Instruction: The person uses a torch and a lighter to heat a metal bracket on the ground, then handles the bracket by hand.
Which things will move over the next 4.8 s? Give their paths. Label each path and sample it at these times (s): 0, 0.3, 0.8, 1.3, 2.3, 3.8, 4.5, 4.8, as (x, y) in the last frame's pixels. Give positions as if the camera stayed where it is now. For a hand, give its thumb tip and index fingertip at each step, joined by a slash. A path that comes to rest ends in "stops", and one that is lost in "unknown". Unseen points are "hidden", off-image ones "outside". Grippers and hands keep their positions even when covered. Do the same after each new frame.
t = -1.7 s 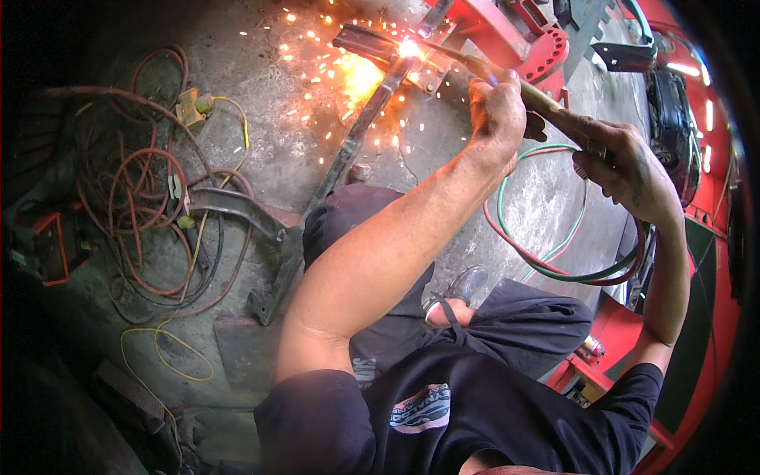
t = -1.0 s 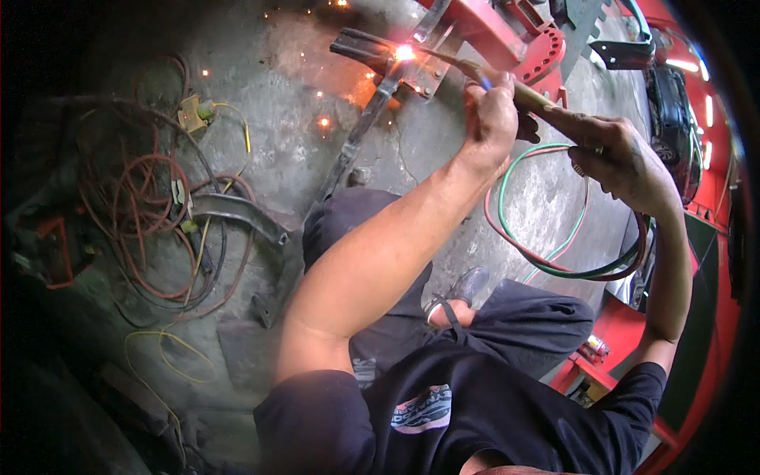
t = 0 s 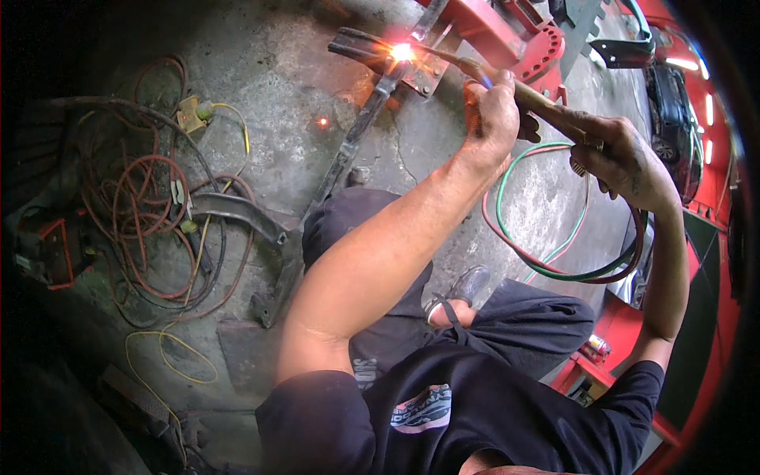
right hand: (587, 156)/(551, 103) (585, 153)/(553, 105) (587, 158)/(555, 106) (585, 153)/(556, 105) (569, 154)/(538, 104) (574, 163)/(553, 108) (597, 151)/(567, 107) (593, 138)/(566, 102)

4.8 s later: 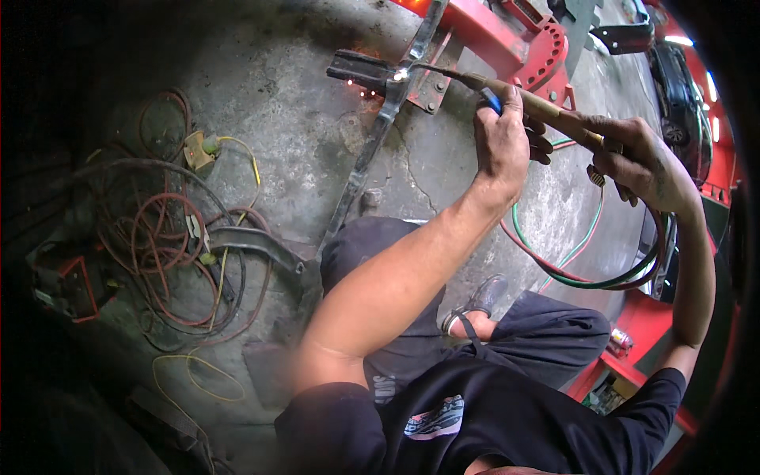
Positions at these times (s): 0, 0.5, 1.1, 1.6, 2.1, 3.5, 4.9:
right hand: (602, 160)/(573, 118) (603, 154)/(575, 115) (599, 150)/(573, 108) stops

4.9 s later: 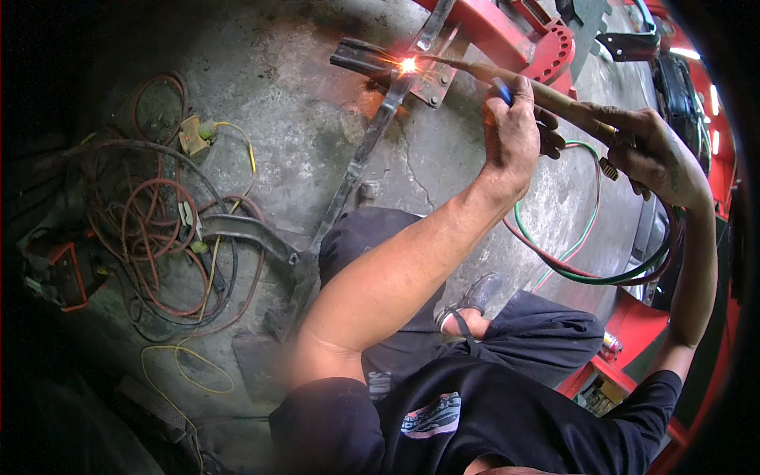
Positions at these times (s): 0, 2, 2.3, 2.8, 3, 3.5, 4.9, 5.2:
brass gas torch: (547, 97) (539, 114) (541, 118) (541, 122) (540, 122) (542, 122) (515, 167) (508, 152)
blue lighter: (502, 90) (504, 102) (503, 104) (502, 105) (500, 105) (502, 105) (274, 290) hidden
left hand: (519, 74)/(543, 99) (523, 88)/(545, 110) (519, 93)/(539, 111) (518, 96)/(536, 114) (515, 96)/(534, 113) (519, 95)/(536, 115) (286, 273)/(284, 267) (300, 304)/(282, 290)
right hand: (614, 157)/(584, 104) (595, 170)/(576, 129) (592, 172)/(574, 134) (593, 175)/(570, 135) (592, 174)/(570, 135) (596, 180)/(569, 133) (574, 237)/(561, 191) (581, 236)/(568, 188)

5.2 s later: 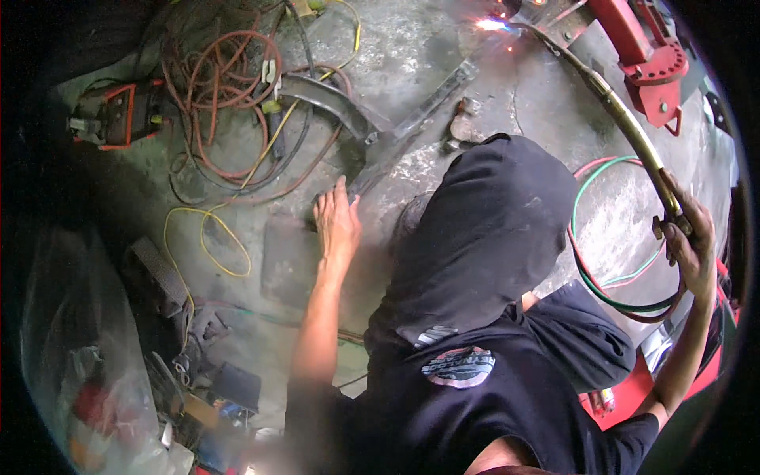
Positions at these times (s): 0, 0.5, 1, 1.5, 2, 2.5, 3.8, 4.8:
brass gas torch: (620, 112) (610, 98) (589, 111) (592, 123) (602, 133) (575, 135) (579, 164) (693, 191)
long metal bracket with side arms: (457, 81) (497, 74) (509, 63) (518, 49) (523, 37) (516, 46) (533, 39) outside
left hand: (355, 200)/(341, 178) (388, 193)/(384, 177) (420, 166)/(412, 145) (416, 165)/(409, 154) (431, 151)/(424, 145) (430, 147)/(423, 140) (447, 159)/(439, 153) (493, 94)/(472, 84)
right hand: (667, 229)/(666, 175) (676, 216)/(667, 153) (672, 221)/(653, 155) (659, 236)/(646, 169) (659, 252)/(653, 189) (645, 240)/(627, 178) (626, 265)/(621, 217) (674, 278)/(689, 240)

